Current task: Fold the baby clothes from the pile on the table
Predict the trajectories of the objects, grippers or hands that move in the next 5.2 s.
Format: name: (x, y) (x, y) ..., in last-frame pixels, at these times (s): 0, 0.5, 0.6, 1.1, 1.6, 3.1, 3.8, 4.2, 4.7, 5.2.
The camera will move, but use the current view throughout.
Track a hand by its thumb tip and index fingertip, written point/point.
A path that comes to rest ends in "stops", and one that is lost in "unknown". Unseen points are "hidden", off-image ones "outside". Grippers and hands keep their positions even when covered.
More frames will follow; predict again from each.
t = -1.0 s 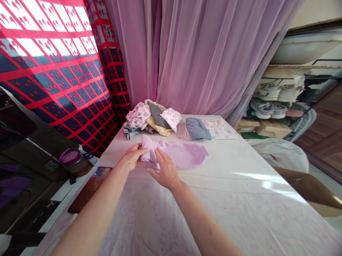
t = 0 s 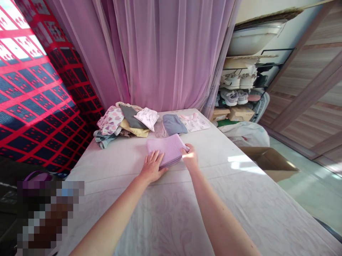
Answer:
lilac baby garment: (167, 149) (165, 151) (165, 152) (164, 152) (166, 152) (163, 124) (155, 156) (159, 157) stops
left hand: (168, 167)/(164, 153) (163, 150)/(158, 143) (164, 151)/(159, 144) (163, 152)/(159, 145) (144, 161)/(143, 153) (140, 160)/(140, 154) (150, 165)/(150, 159) (152, 167)/(154, 162) (148, 163)/(151, 163) (144, 161)/(146, 159)

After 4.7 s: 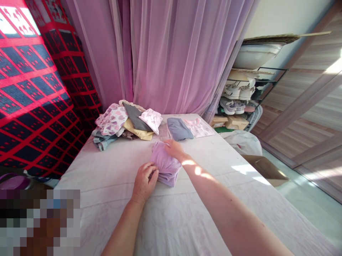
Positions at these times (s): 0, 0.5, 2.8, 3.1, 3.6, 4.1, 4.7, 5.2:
lilac baby garment: (167, 164) (167, 163) (178, 128) stops
left hand: (156, 170)/(158, 170) (152, 167)/(153, 165) (144, 167)/(144, 162) (144, 167)/(144, 162) (144, 166)/(146, 162) (144, 166)/(147, 162) (149, 173)/(153, 167) (152, 190)/(149, 176)
right hand: (165, 146)/(162, 144) (171, 149)/(173, 149) (184, 125)/(185, 126) unknown

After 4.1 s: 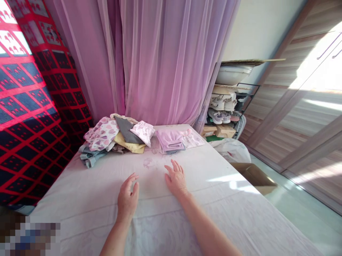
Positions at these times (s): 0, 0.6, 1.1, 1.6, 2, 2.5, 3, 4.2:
dark grey garment: (127, 130) (127, 130) (127, 130) (127, 130) (127, 130) (127, 130) (127, 127) (140, 131)
left hand: (136, 183)/(138, 178) (141, 190)/(145, 183) (144, 210)/(140, 194) (143, 213)/(140, 196) (144, 206)/(142, 198) (140, 174)/(141, 171) (133, 133)/(129, 129) unknown
right hand: (168, 176)/(164, 168) (170, 195)/(164, 192) (171, 195)/(164, 195) (170, 193)/(164, 192) (169, 174)/(165, 173) (181, 166)/(178, 165) (183, 165)/(180, 165) (181, 165)/(177, 166)

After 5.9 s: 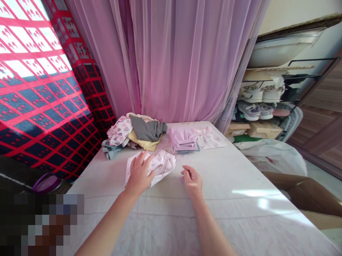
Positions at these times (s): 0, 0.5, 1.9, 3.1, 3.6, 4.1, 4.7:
pale pink patterned baby pants: (155, 167) (147, 167) (152, 172) (165, 172) (156, 173) (161, 174) (162, 180)
left hand: (152, 168)/(153, 158) (117, 149)/(109, 138) (165, 171)/(159, 175) (161, 148)/(160, 143) (135, 176)/(134, 167) (127, 170)/(127, 173) (127, 163)/(125, 166)
right hand: (185, 169)/(182, 168) (182, 171)/(180, 165) (178, 168)/(180, 161) (210, 165)/(209, 166) (177, 177)/(178, 172) (181, 172)/(183, 173) (207, 167)/(207, 169)

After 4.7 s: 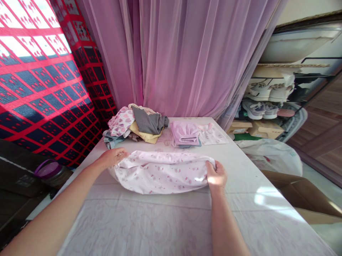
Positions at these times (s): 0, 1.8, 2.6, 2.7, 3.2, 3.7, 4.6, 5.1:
pale pink patterned baby pants: (161, 173) (156, 178) (165, 168) (164, 168) (165, 170) (165, 178) (162, 174) (160, 174)
right hand: (207, 162)/(206, 164) (206, 165)/(206, 165) (200, 167)/(205, 163) (201, 169)/(205, 164) (205, 180)/(211, 174) (206, 187)/(211, 189) (191, 185)/(186, 185) (186, 176)/(190, 175)

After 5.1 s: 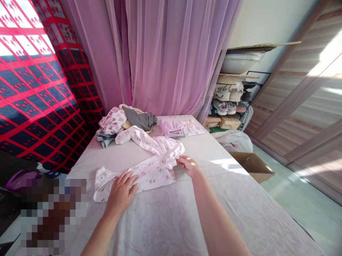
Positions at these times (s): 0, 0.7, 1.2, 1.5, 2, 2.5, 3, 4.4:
pale pink patterned baby pants: (155, 161) (154, 160) (155, 161) (161, 162) (159, 165) stops
left hand: (136, 184)/(137, 177) (136, 184)/(138, 177) (135, 184)/(137, 177) (134, 183)/(135, 177) (107, 178)/(110, 173) (101, 178)/(104, 174) (105, 175)/(109, 170) (168, 186)/(170, 177)
right hand: (176, 159)/(179, 158) (169, 156)/(169, 154) (179, 156)/(177, 151) (196, 158)/(195, 152) (193, 161)/(193, 162) (200, 161)/(202, 157) (195, 163)/(194, 160) (162, 159)/(160, 159)

